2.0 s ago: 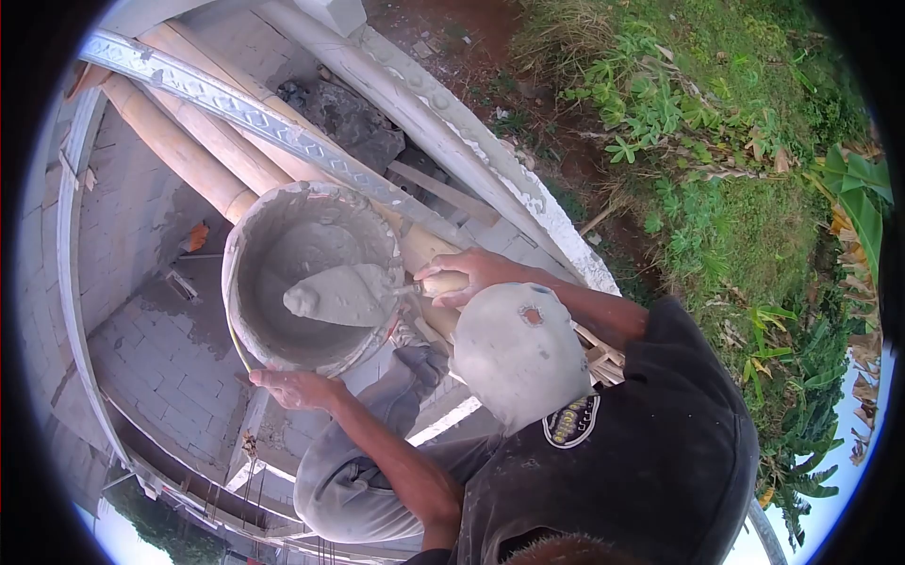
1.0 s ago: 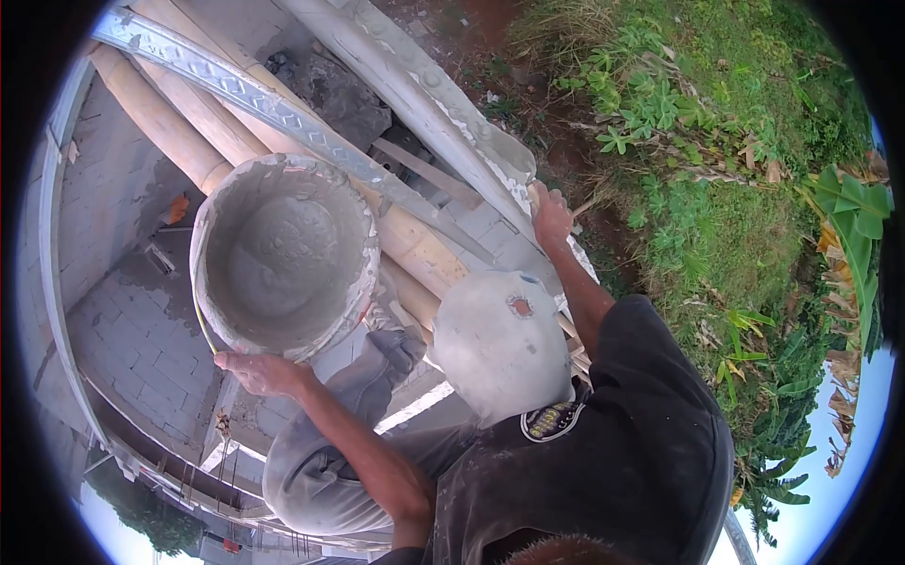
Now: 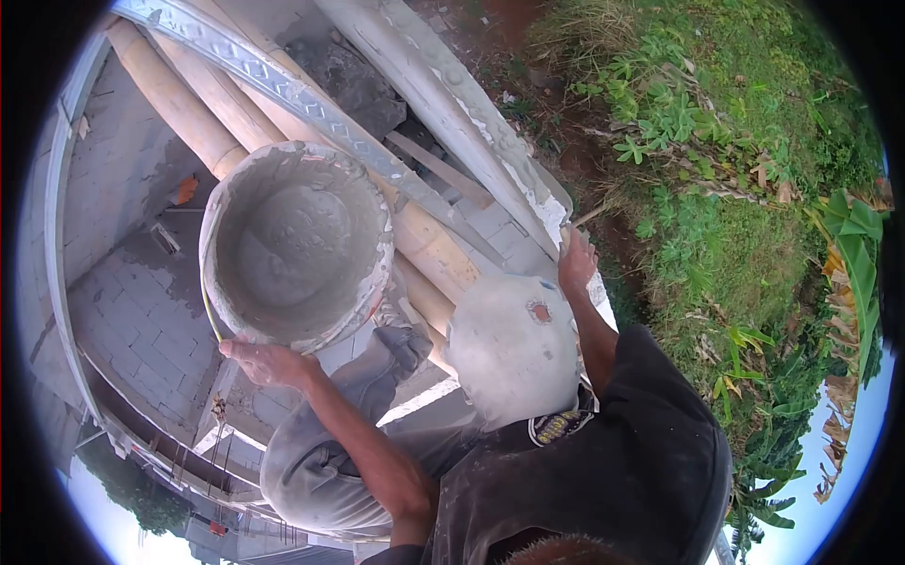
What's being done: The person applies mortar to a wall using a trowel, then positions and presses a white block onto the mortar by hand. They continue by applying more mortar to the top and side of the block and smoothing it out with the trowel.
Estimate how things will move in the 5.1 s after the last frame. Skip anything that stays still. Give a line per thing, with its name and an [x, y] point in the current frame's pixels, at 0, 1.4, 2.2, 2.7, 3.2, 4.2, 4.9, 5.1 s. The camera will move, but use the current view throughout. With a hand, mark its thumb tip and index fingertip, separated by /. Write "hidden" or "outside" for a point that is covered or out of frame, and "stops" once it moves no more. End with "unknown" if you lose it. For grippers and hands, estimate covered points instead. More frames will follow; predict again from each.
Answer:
mortar bucket with yellow handle: [297, 247] [292, 268] [289, 255] [288, 254] [286, 255] [282, 252] [280, 254] [277, 260]
wooden-handled trowel: [561, 223] [329, 304] [483, 71] outside outside outside outside outside
left hand: [220, 348]/[241, 333] [243, 363]/[275, 341] [225, 357]/[250, 329] [230, 353]/[252, 328] [227, 355]/[256, 329] [231, 351]/[265, 331] stops
right hand: [560, 248]/[568, 227] [333, 304]/[355, 298] [503, 117]/[500, 98] outside unknown

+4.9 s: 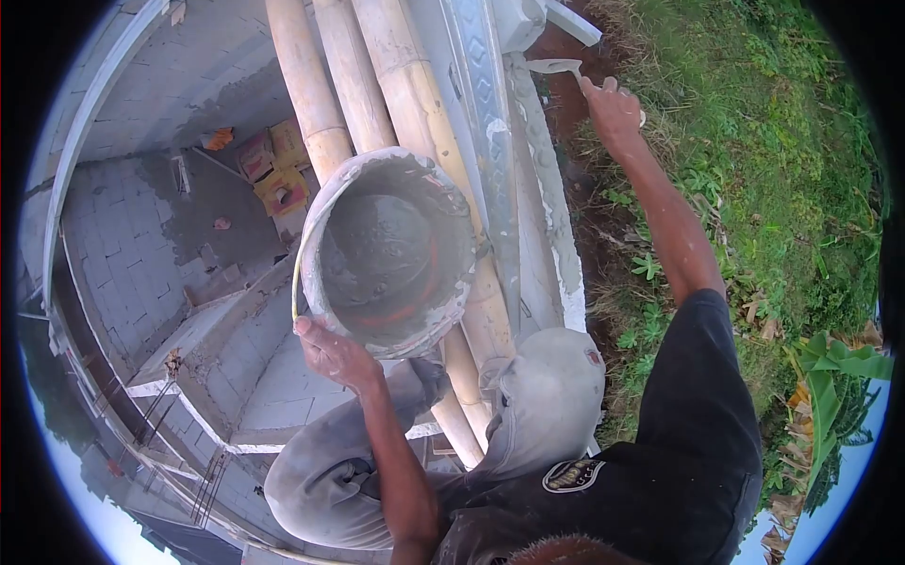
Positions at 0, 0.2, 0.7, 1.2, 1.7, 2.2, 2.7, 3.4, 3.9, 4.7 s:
mortar bucket with yellow handle: [387, 253] [378, 257] [379, 263] [383, 264] [385, 260] [387, 236] [384, 229] [388, 230] [377, 243] [387, 269]
wooden-handled trowel: [573, 69] [608, 54] [628, 201] [464, 246] [409, 294] [631, 144] [552, 20] [549, 18] [664, 193] [425, 295]
left hand: [293, 325]/[329, 321] [284, 326]/[321, 322] [283, 331]/[321, 321] [303, 342]/[336, 331] [289, 339]/[318, 319] [276, 250]/[308, 252] [295, 242]/[318, 247] [302, 243]/[323, 245] [293, 248]/[319, 250] [340, 337]/[362, 328]
right hand: [600, 100]/[591, 85] [633, 98]/[641, 77] [638, 251]/[653, 224] [515, 240]/[507, 223] [454, 304]/[449, 276] [631, 183]/[647, 167] [573, 35]/[585, 28] [574, 31]/[579, 20] [692, 279]/[697, 236] [474, 293]/[454, 282]

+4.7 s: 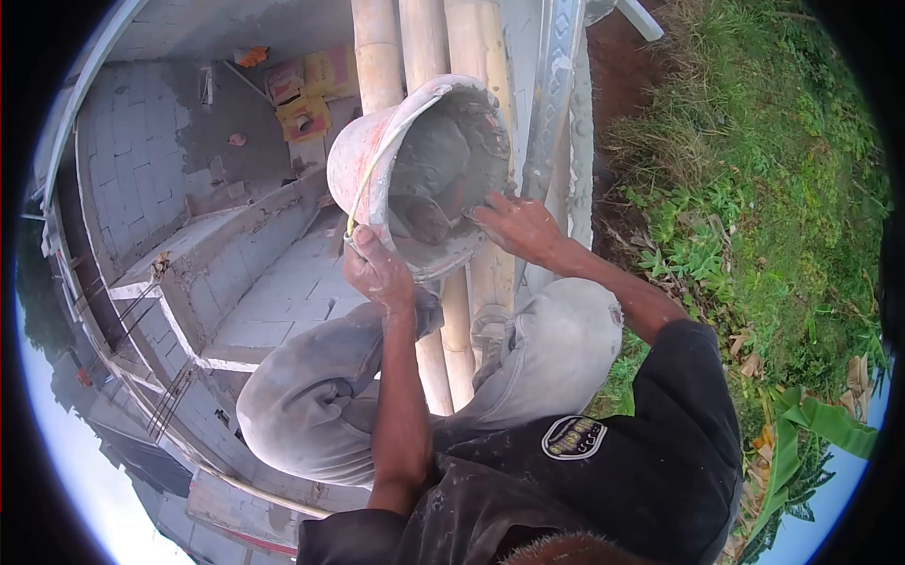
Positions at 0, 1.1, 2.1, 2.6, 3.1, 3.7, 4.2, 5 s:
mortar bucket with yellow handle: [420, 175] [427, 152] [427, 152] [426, 151] [422, 158] [409, 164] outside outside
wooden-handled trowel: [445, 219] [632, 29] outside outside [570, 161] [512, 189] [371, 49] outside
left hand: [356, 230]/[376, 233] [331, 187]/[359, 195] [333, 186]/[361, 193] [332, 186]/[359, 195] [311, 184]/[334, 188] [344, 139]/[348, 145] outside outside
right hand: [493, 230]/[476, 214] [646, 64]/[651, 62] [690, 10]/outside [672, 20]/[676, 12] [613, 243]/[607, 204] [537, 61]/[581, 24] [533, 59]/[568, 44] [534, 61]/[569, 48]

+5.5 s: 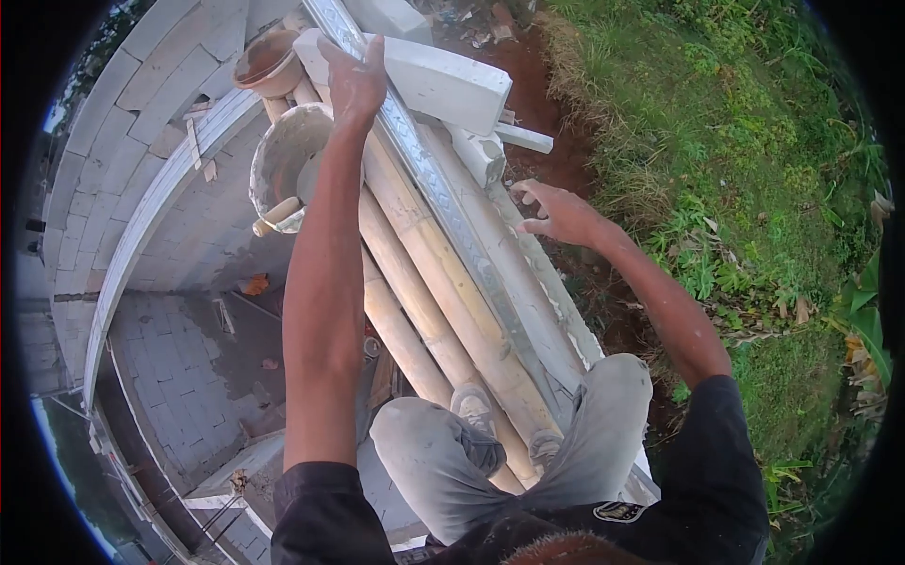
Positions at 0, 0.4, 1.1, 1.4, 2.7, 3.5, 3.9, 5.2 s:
large white block: [421, 79] [421, 79] [428, 84] [438, 99] [473, 106] [477, 115] [491, 115] [604, 304]
left hand: [389, 38]/[322, 42] [387, 43]/[324, 45] [406, 200]/[376, 200] [445, 231]/[397, 225] [442, 235]/[396, 223] [443, 237]/[397, 227] [444, 231]/[396, 223] [433, 234]/[399, 225]
right hand: [523, 229]/[518, 188] [540, 186]/[542, 151] [504, 116]/[496, 75] [473, 100]/[473, 62] [473, 111]/[477, 67] [446, 96]/[450, 54] [426, 90]/[421, 75] [624, 335]/[631, 303]

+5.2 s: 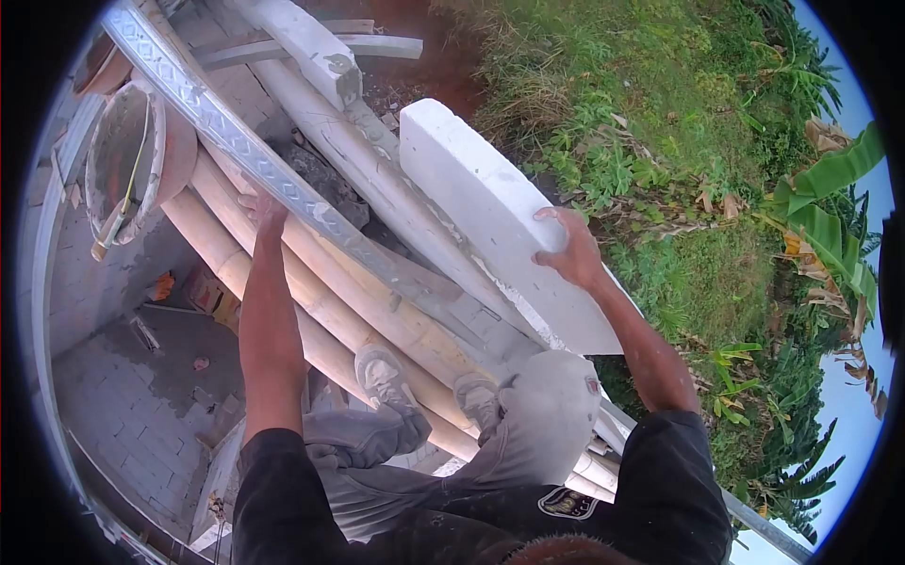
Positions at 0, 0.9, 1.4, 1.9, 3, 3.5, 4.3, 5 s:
large white block: [502, 226] [473, 200] [472, 210] [469, 201] [443, 181] [424, 167] [419, 157] [425, 163]
left hand: [288, 181]/[250, 182] [338, 208]/[272, 169] [322, 217]/[274, 163] [236, 283]/[138, 239] [167, 464]/[104, 432] [163, 463]/[111, 440] [159, 443]/[110, 408] [178, 439]/[117, 401]
right hand: [538, 257]/[540, 215] [506, 249]/[515, 201] [509, 257]/[517, 211] [501, 250]/[518, 200] [456, 215]/[480, 180] [437, 192]/[461, 159] [435, 194]/[456, 152] [483, 250]/[491, 198]

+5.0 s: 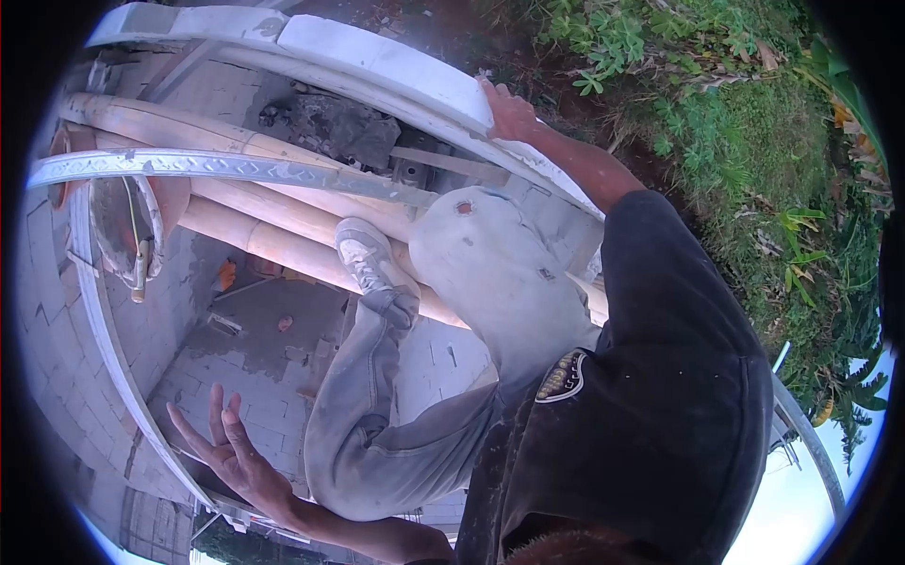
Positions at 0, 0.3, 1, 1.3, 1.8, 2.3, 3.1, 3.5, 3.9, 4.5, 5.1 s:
large white block: [396, 71] [396, 72] [380, 66] [378, 66] [409, 75] [405, 70] [411, 77] [414, 79] [409, 78] [429, 83] [414, 75]
left hand: [219, 415]/[175, 405] [216, 408]/[178, 401] [214, 405]/[169, 400] [213, 401]/[167, 395] [213, 401]/[168, 390] [224, 408]/[181, 398] [227, 376]/[180, 362] [224, 371]/[179, 358] [229, 371]/[180, 356] [233, 371]/[181, 357] [235, 385]/[195, 380]
right hand: [489, 134]/[480, 80] [488, 134]/[479, 79] [466, 128]/[456, 69] [453, 123]/[447, 63] [523, 160]/[525, 106] [523, 157]/[528, 106] [523, 157]/[521, 108] [523, 158]/[520, 109] [521, 155]/[519, 107] [562, 136]/[582, 123] [549, 108]/[535, 112]

